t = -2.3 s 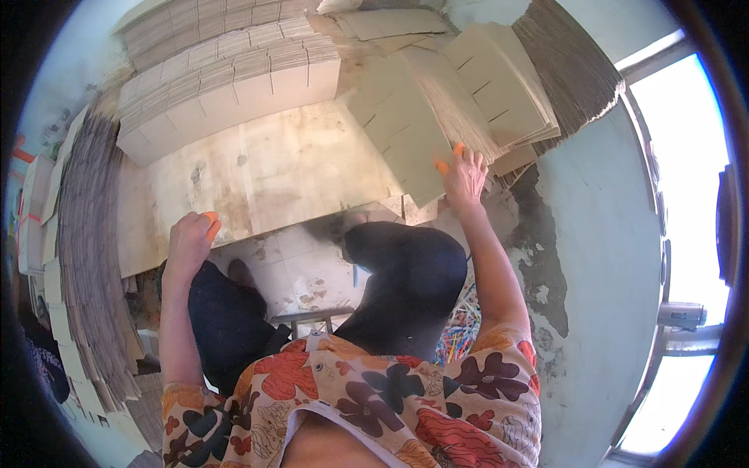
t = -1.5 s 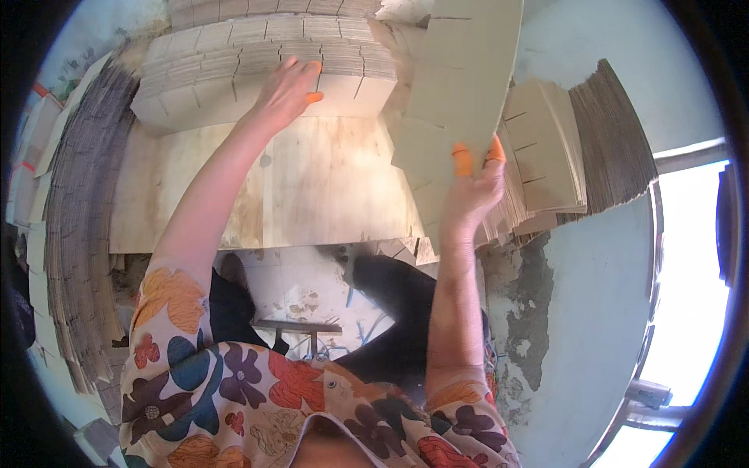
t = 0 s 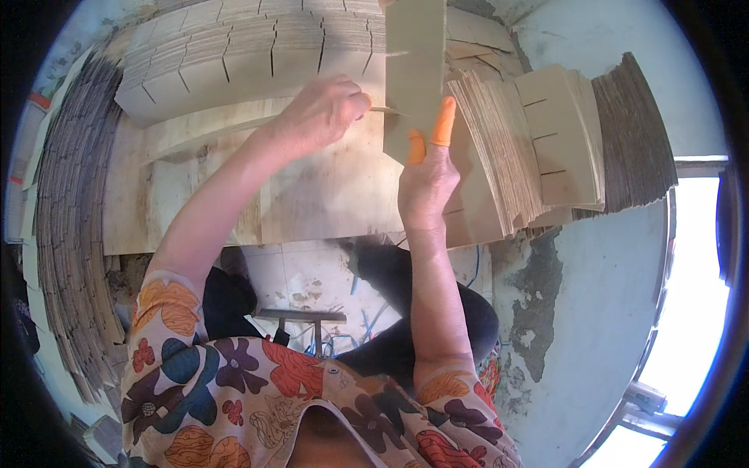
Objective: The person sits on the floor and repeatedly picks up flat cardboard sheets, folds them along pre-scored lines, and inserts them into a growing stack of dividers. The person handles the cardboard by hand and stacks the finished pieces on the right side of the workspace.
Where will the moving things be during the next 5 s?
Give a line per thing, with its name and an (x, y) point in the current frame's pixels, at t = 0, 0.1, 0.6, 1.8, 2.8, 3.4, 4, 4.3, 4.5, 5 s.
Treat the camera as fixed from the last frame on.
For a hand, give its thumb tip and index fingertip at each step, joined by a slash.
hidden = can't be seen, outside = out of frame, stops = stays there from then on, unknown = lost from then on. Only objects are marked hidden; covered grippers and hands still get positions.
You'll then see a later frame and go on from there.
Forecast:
short slotted cardboard sheet: (414, 73) (410, 84) (410, 77) (405, 77) (405, 93) (396, 95) (396, 94) (394, 96) (393, 100) (401, 134)
long slotted cardboard strip: (275, 121) (283, 130) (282, 147) (312, 192) stops
long slotted cardboard strip: (252, 70) (252, 70) (252, 70) (253, 90) (306, 138) stops
long slotted cardboard strip: hidden hidden hidden hidden (240, 73) (244, 70) (243, 76) (248, 80) (251, 85) (280, 124)
left hand: (352, 112)/(352, 111) (362, 125)/(363, 123) (369, 151)/(355, 123) (334, 68)/(335, 66) (367, 90)/(344, 68) (329, 54)/(336, 43) (332, 57)/(338, 51) (341, 50)/(341, 48) (348, 51)/(346, 49) (355, 103)/(350, 93)
right hand: (412, 141)/(449, 102) (400, 152)/(426, 111) (401, 155)/(432, 110) (406, 158)/(425, 111) (406, 183)/(423, 138) (404, 195)/(415, 142) (406, 194)/(417, 142) (396, 190)/(414, 143) (398, 192)/(415, 144) (439, 223)/(436, 182)

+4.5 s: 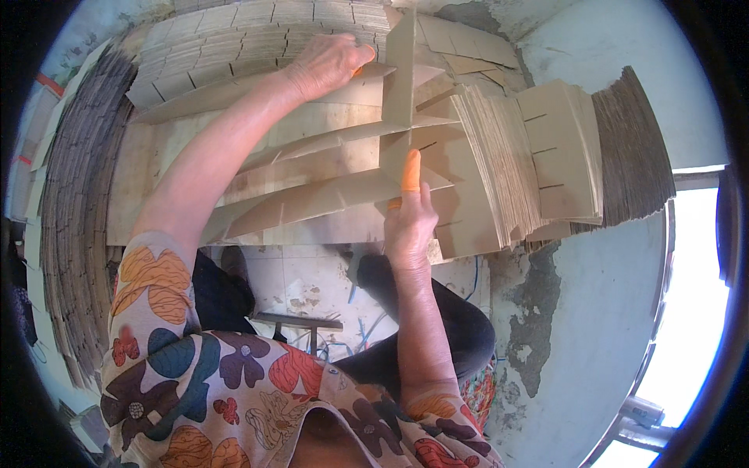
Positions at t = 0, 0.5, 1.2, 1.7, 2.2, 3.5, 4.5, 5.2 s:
short slotted cardboard sheet: (398, 111) (406, 146) (390, 172) stops
long slotted cardboard strip: (314, 199) (314, 199) (314, 199) (314, 199) (292, 224) (286, 227) (273, 233) (273, 233)
long slotted cardboard strip: (307, 146) (307, 146) (317, 188) (308, 178) (269, 174) (269, 174) (275, 180) (273, 189)
long slotted cardboard strip: (263, 89) (289, 128) (303, 139) (303, 139) (303, 139) (303, 139) (260, 134) (266, 135)
short slotted cardboard sheet: hidden hidden (449, 162) (446, 158) (475, 161) (421, 174) (377, 170) (359, 182)
left hand: (356, 62)/(355, 60) (361, 112)/(356, 103) (269, 177)/(264, 153) (257, 202)/(252, 182) (269, 217)/(266, 205) (291, 220)/(285, 207) (276, 175)/(274, 163) (302, 199)/(294, 180)
right hand: (399, 200)/(416, 153) (437, 231)/(435, 190) (471, 207)/(494, 190) (465, 207)/(480, 192) (500, 196)/(519, 185) (471, 194)/(482, 163) (417, 180)/(416, 149) (385, 193)/(390, 174)

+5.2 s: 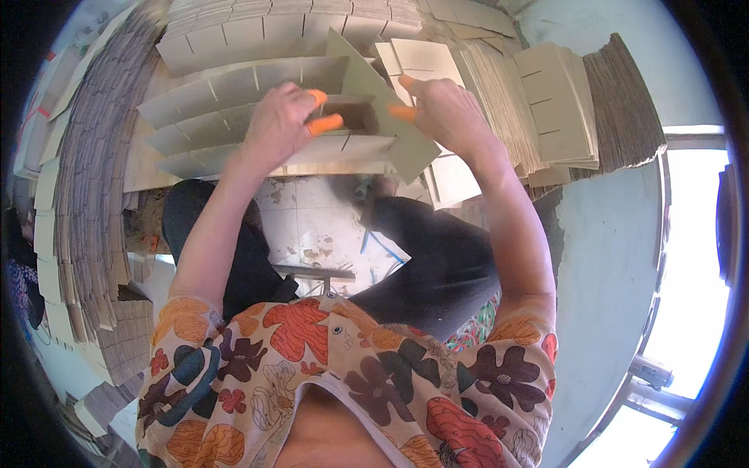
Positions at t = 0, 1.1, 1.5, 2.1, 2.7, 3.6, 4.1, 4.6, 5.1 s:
long slotted cardboard strip: (298, 119) (295, 113) (295, 113) (295, 113) (295, 113) (295, 113) (294, 113) (286, 107) (286, 107)
long slotted cardboard strip: (293, 76) (293, 76) (293, 76) (293, 76) (293, 76) (284, 77) (276, 72) stops
short slotted cardboard sheet: (442, 123) (453, 124) (483, 108) (358, 89) (339, 100) (321, 111) (328, 117) stops
short slotted cardboard sheet: hidden hidden (436, 123) (436, 123) (436, 123) (436, 123) (452, 119) (368, 87) (283, 94)
left hand: (329, 120)/(322, 104) (311, 145)/(299, 133) (305, 144)/(291, 124) (304, 151)/(296, 147) (303, 140)/(296, 129) (265, 65)/(260, 61) (236, 115)/(227, 101) (268, 155)/(258, 137) (273, 149)/(265, 145)
right hand: (404, 112)/(407, 99) (474, 128)/(476, 130) (516, 110)/(512, 108) (384, 81)/(390, 65) (362, 96)/(364, 82) (354, 124)/(348, 120) (475, 139)/(485, 133) (425, 89)/(434, 49) (326, 82)/(324, 43)

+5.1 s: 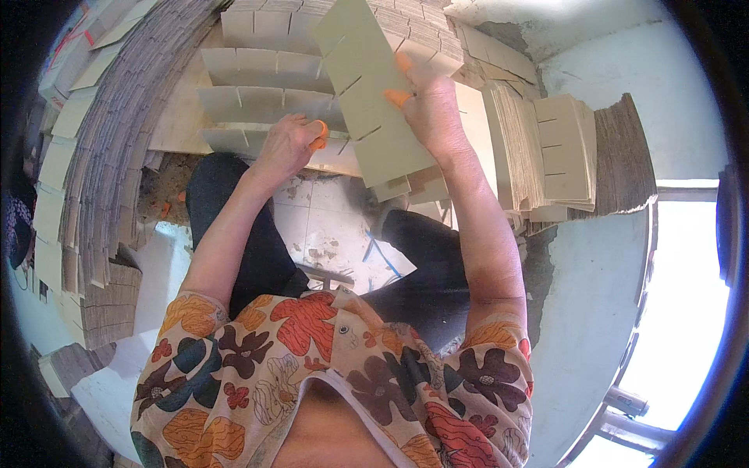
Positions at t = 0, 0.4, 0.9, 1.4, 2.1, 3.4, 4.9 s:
long slotted cardboard strip: (339, 152) (336, 150) (341, 150) (361, 159) (361, 158) hidden (341, 147)
long slotted cardboard strip: (328, 110) (328, 110) (328, 110) (328, 110) (350, 117) hidden (329, 110)
short slotted cardboard sheet: (374, 94) (360, 87) (343, 99) (340, 119) stops
short slotted cardboard sheet: (474, 140) (474, 140) (474, 140) (474, 140) (493, 141) (302, 84) (292, 110)
short slotted cardboard sheet: hidden hidden hidden hidden (444, 121) (444, 121) (467, 123)
left hand: (321, 142)/(317, 136) (324, 141)/(320, 136) (325, 142)/(322, 138) (328, 146)/(326, 128) (301, 141)/(294, 121) (275, 133)/(268, 130) (278, 134)/(276, 123)
right hand: (392, 94)/(397, 60) (382, 87)/(385, 59) (354, 110)/(358, 103) (485, 138)/(508, 128) (515, 151)/(508, 157) (332, 79)/(338, 59) (492, 123)/(484, 130)

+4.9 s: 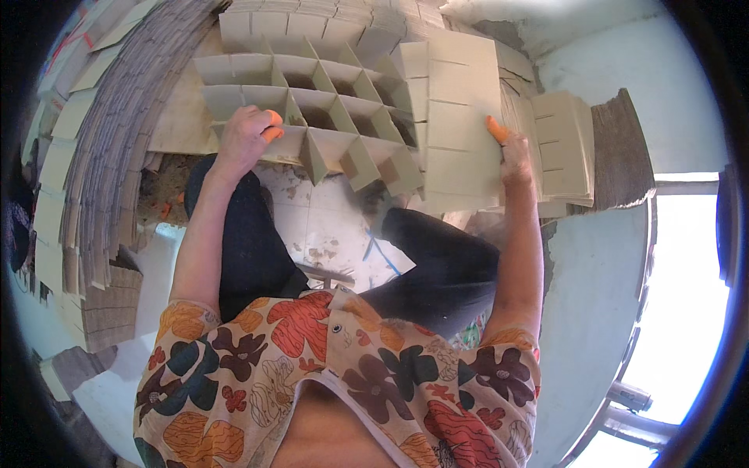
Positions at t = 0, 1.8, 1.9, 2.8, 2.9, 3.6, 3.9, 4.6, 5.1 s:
long slotted cardboard strip: (339, 146) hidden hidden (332, 156) (332, 156) (331, 118) (348, 116) hidden hidden
long slotted cardboard strip: (328, 110) hidden hidden (323, 110) (317, 110) (337, 94) (358, 97) hidden hidden
long slotted cardboard strip: (322, 74) (322, 74) (322, 74) (322, 74) (322, 74) (331, 72) (364, 79) hidden hidden
short slotted cardboard sheet: (463, 121) (243, 95) (242, 96) (245, 108) (242, 111) hidden hidden hidden hidden
short slotted cardboard sheet: (415, 94) (415, 94) (415, 94) (415, 94) (415, 94) (418, 113) (546, 103) (540, 119) (529, 112)
left hand: (277, 134)/(275, 123) (246, 129)/(243, 122) (247, 129)/(243, 122) (244, 126)/(243, 117) (241, 131)/(240, 116) (283, 76)/(317, 38) (296, 78)/(320, 57) (71, 113)/(72, 94) (200, 63)/(186, 56)
right hand: (489, 121)/(481, 127) (256, 78)/(257, 64) (256, 82)/(256, 68) (269, 144)/(271, 132) (272, 143)/(279, 125) (459, 131)/(465, 122) (552, 132)/(547, 126) (543, 159)/(537, 144) (532, 138)/(550, 131)

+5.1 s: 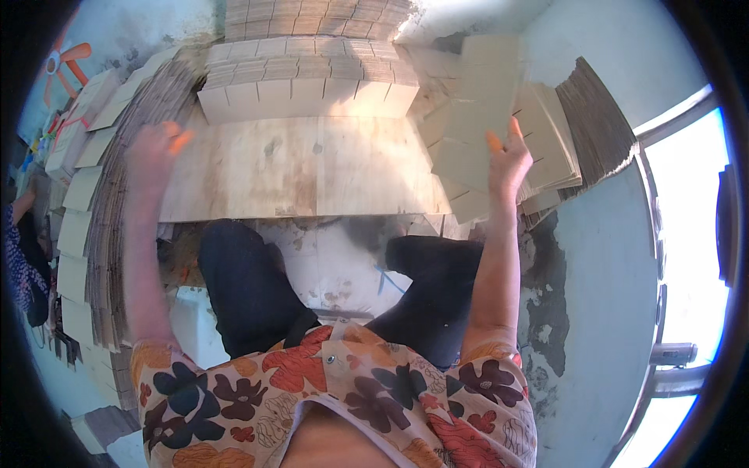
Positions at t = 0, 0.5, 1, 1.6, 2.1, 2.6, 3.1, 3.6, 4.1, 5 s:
short slotted cardboard sheet: (482, 111) (434, 73) (430, 82) (418, 88) (410, 83) (407, 88) (409, 84) (410, 83) (408, 89) (413, 91)
long slotted cardboard strip: (307, 97) (307, 97) (311, 93) (326, 114) (332, 114) (372, 120) stops
long slotted cardboard strip: hidden hidden hidden (318, 84) (318, 84) (318, 84) (300, 91) (306, 104) (323, 103) (360, 125)
left hand: (183, 142)/(170, 137) (359, 96)/(361, 76) (361, 89)/(367, 85) (372, 114)/(380, 109) (372, 119)/(381, 112) (385, 112)/(374, 97) (357, 84)/(361, 78) (365, 93)/(368, 92) (379, 98)/(381, 97) (360, 87)/(362, 80)
right hand: (493, 135)/(508, 122) (445, 102)/(461, 88) (442, 103)/(460, 86) (425, 111)/(441, 87) (409, 120)/(433, 84) (409, 137)/(425, 95) (401, 137)/(431, 98) (402, 140)/(431, 100) (411, 148)/(430, 108) (421, 159)/(432, 115)

